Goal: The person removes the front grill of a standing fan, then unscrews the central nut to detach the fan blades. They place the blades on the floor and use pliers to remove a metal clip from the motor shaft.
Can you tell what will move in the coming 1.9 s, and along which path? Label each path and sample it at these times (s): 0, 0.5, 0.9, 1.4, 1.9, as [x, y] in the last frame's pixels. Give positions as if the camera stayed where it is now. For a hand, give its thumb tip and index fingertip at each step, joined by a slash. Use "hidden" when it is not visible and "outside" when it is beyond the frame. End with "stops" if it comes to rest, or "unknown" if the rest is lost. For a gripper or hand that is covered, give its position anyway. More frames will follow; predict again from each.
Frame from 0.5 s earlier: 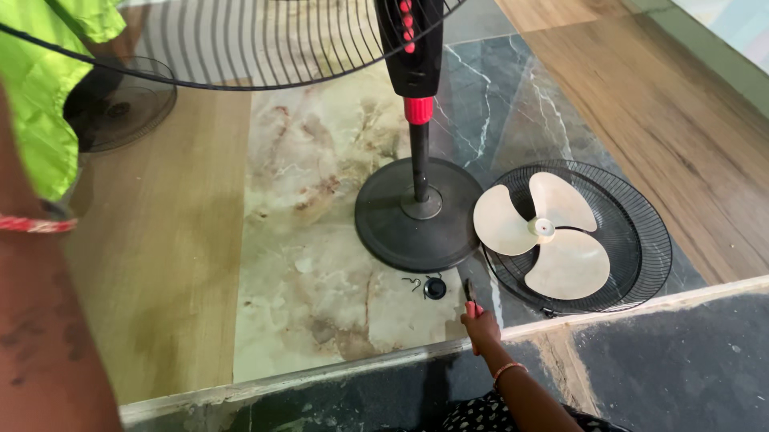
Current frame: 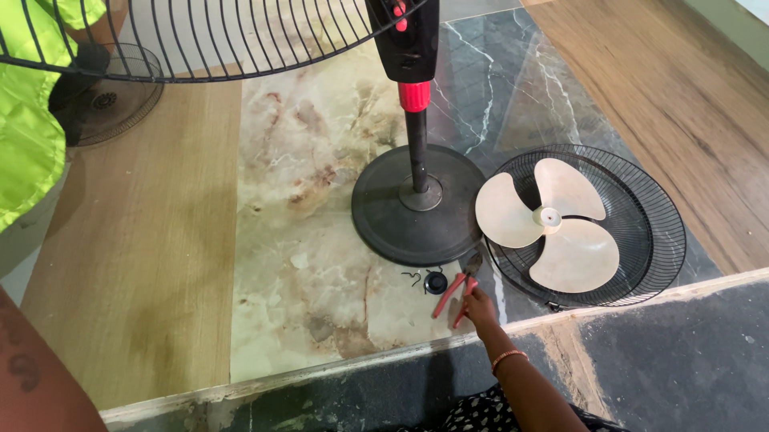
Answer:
red-handled pliers: [463, 286] [448, 291] hidden hidden hidden
right hand: [461, 292]/[460, 287] [452, 249]/[456, 237] [449, 46]/[461, 6] outside outside

